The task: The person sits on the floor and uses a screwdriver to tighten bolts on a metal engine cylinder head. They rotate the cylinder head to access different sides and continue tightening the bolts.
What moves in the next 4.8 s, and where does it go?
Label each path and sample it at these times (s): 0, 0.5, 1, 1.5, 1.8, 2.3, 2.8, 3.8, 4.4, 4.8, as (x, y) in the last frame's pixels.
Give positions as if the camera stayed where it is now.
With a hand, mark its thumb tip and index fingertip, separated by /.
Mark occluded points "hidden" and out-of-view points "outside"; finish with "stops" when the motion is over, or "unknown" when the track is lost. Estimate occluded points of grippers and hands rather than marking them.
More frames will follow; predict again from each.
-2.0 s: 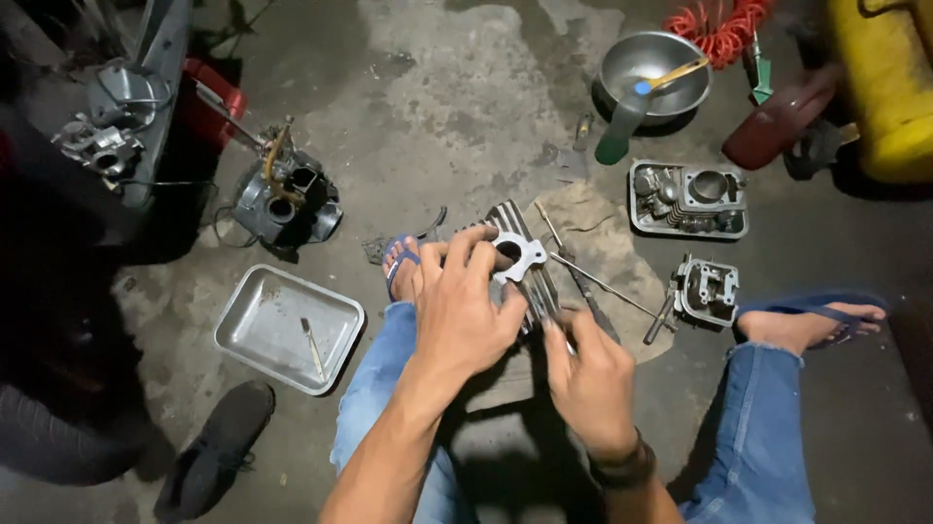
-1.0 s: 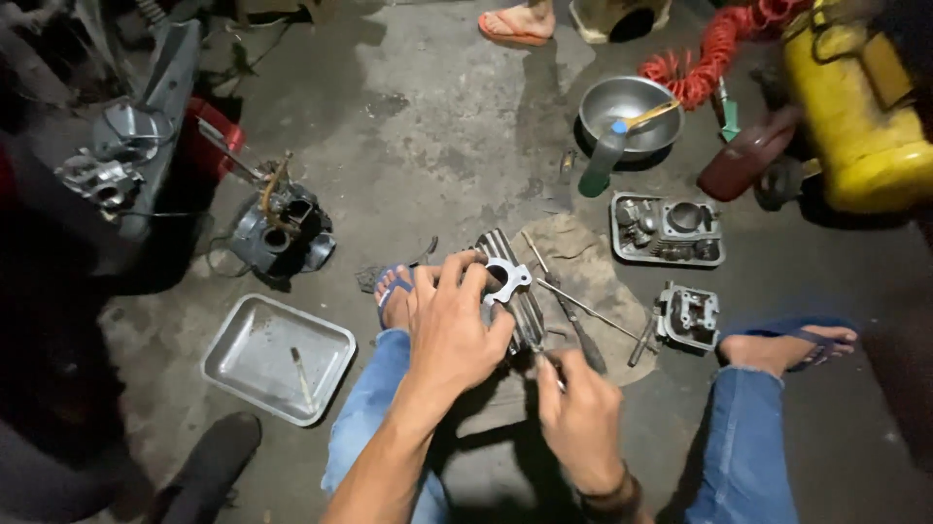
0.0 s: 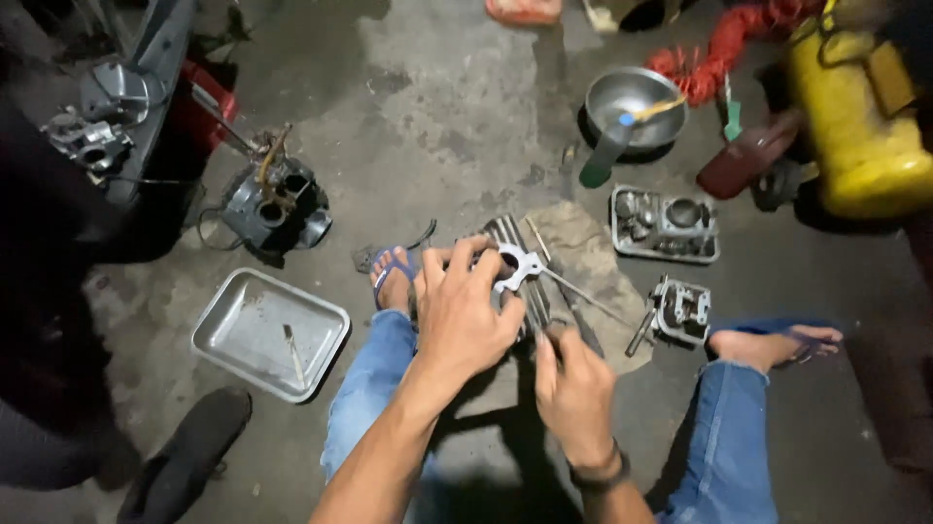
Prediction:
finned metal cylinder head: (500, 282) (495, 288) (471, 303) (468, 296) (458, 275) (437, 266) (462, 272) (476, 283) stops
small metal hand tool: (553, 341) (550, 322) (594, 348) (626, 354) (596, 346) (597, 310) (594, 288) (542, 238) (548, 234) (538, 238)
left hand: (512, 299)/(504, 275) (513, 296)/(505, 270) (506, 299)/(498, 274) (485, 283)/(479, 266) (465, 249)/(466, 235) (435, 224)/(442, 216) (465, 211)/(458, 210) (502, 205)/(478, 224) stops
right hand: (543, 344)/(548, 335) (543, 329)/(546, 320) (589, 358)/(595, 349) (610, 348)/(621, 334) (587, 348)/(593, 334) (593, 328)/(614, 293) (587, 297)/(597, 277) (537, 232)/(546, 237) (546, 229)/(557, 234) (534, 237)/(546, 246)

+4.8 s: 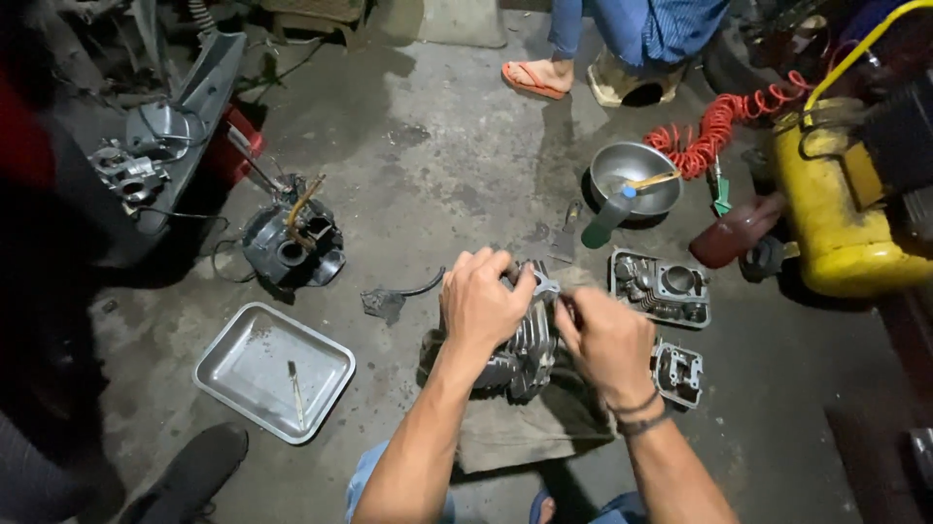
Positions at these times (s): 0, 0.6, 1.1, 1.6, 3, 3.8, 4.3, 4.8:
small metal hand tool: (564, 301) (572, 305) (555, 318) (559, 346) (553, 335) (563, 385) stops
right hand: (561, 301)/(571, 309) (567, 310)/(571, 305) (558, 335)/(569, 340) (565, 382)/(571, 383) (562, 353)/(562, 354) (555, 382)/(563, 380) (551, 381)/(556, 386) (551, 387)/(555, 388)

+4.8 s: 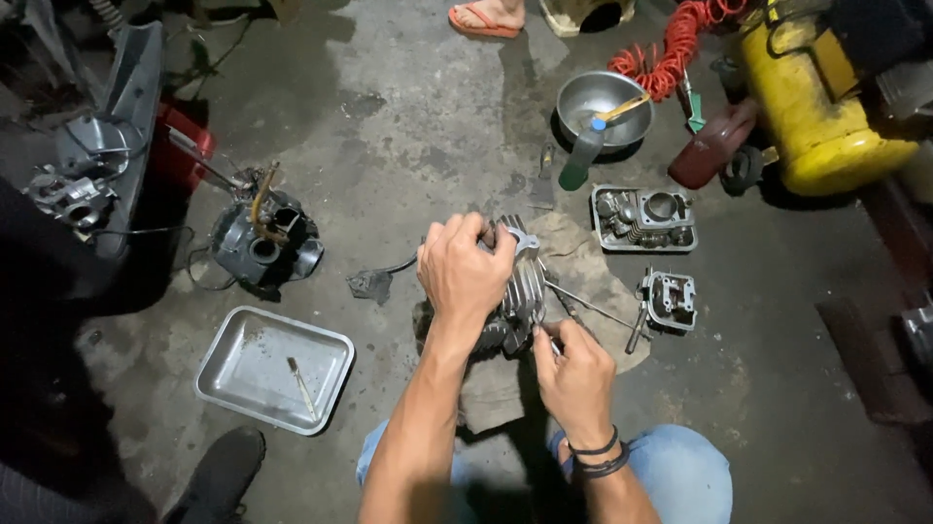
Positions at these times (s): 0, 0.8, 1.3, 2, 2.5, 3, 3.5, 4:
left hand: (501, 228)/(482, 244) (498, 233)/(481, 249) (500, 236)/(481, 250) (511, 248)/(491, 255) (501, 242)/(488, 251) stops
right hand: (541, 337)/(546, 337) (539, 338)/(545, 337) (539, 336)/(545, 332) (539, 327)/(554, 332) (543, 334)/(544, 331) (544, 332)/(550, 323) (547, 340)/(551, 332) (548, 322)/(553, 316)

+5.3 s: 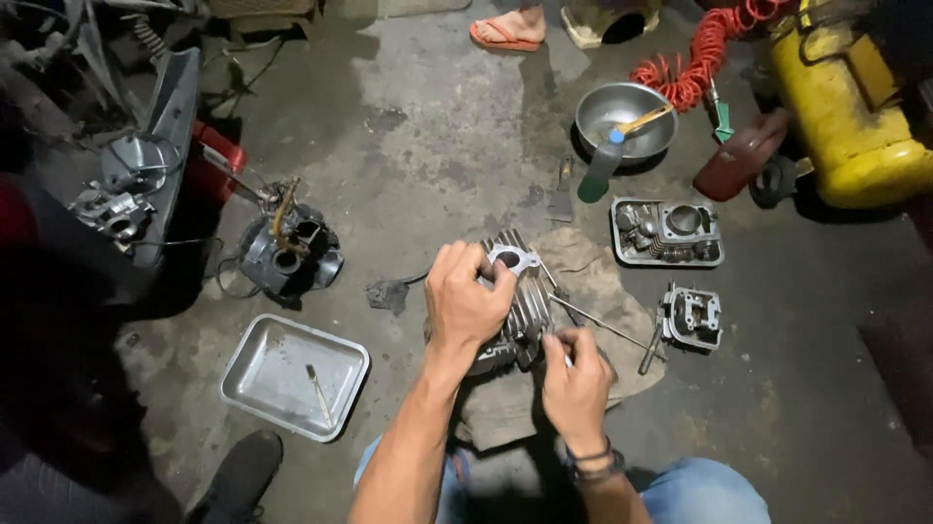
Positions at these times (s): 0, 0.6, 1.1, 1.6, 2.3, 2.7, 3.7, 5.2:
left hand: (500, 263)/(483, 279) (497, 264)/(480, 285) (499, 270)/(480, 291) (499, 271)/(477, 294) (496, 275)/(477, 298) (496, 274)/(479, 293) (502, 269)/(485, 284) (498, 265)/(482, 281)

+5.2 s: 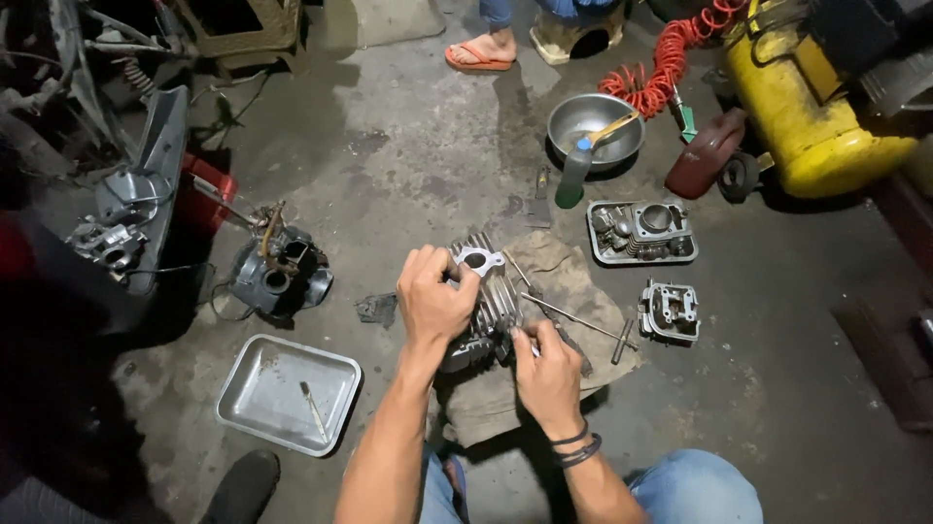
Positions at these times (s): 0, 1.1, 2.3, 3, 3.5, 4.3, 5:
finned metal cylinder head: (471, 306) (481, 315) (469, 327) stops
small metal hand tool: (526, 338) (608, 300) (557, 308) (554, 313) (567, 304) (614, 319) (600, 329)
left hand: (464, 266)/(449, 282) (458, 295)/(450, 321) (408, 298)/(412, 299) (319, 300)/(377, 262) (375, 312)/(378, 292) (353, 352)/(353, 329) (403, 332)/(399, 319)
right hand: (517, 335)/(524, 333) (601, 308)/(604, 296) (572, 320)/(570, 309) (569, 322)/(568, 313) (580, 321)/(583, 304) (622, 339)/(629, 320) (603, 339)/(606, 327)

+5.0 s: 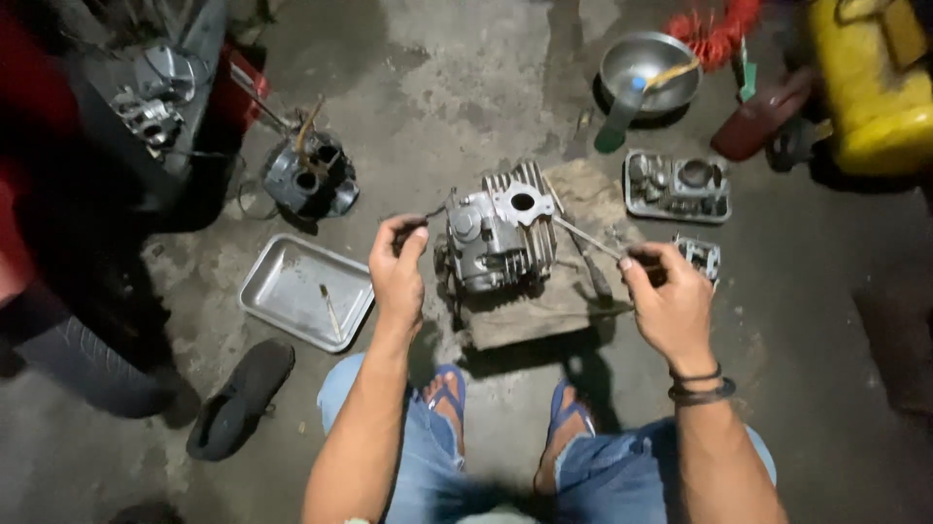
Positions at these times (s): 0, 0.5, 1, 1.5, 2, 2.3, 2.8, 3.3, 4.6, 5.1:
small metal hand tool: (624, 255) (610, 254) (605, 263) (520, 269) (521, 271) (525, 281) (525, 272) (543, 306) (558, 276) (524, 257)
left hand: (423, 230)/(421, 217) (436, 237)/(431, 221) (452, 246)/(446, 226) (480, 273)/(463, 212) (483, 275)/(464, 215) (482, 277)/(463, 217) (481, 273)/(462, 211) (481, 273)/(462, 210) (494, 253)/(491, 207) (494, 250)/(491, 205)
right hand: (625, 264)/(630, 254) (611, 265)/(617, 253) (602, 269)/(596, 256) (521, 275)/(522, 265) (527, 273)/(525, 268) (533, 287)/(531, 277) (524, 275)/(527, 269) (533, 307)/(540, 303) (552, 281)/(560, 271) (520, 256)/(533, 259)

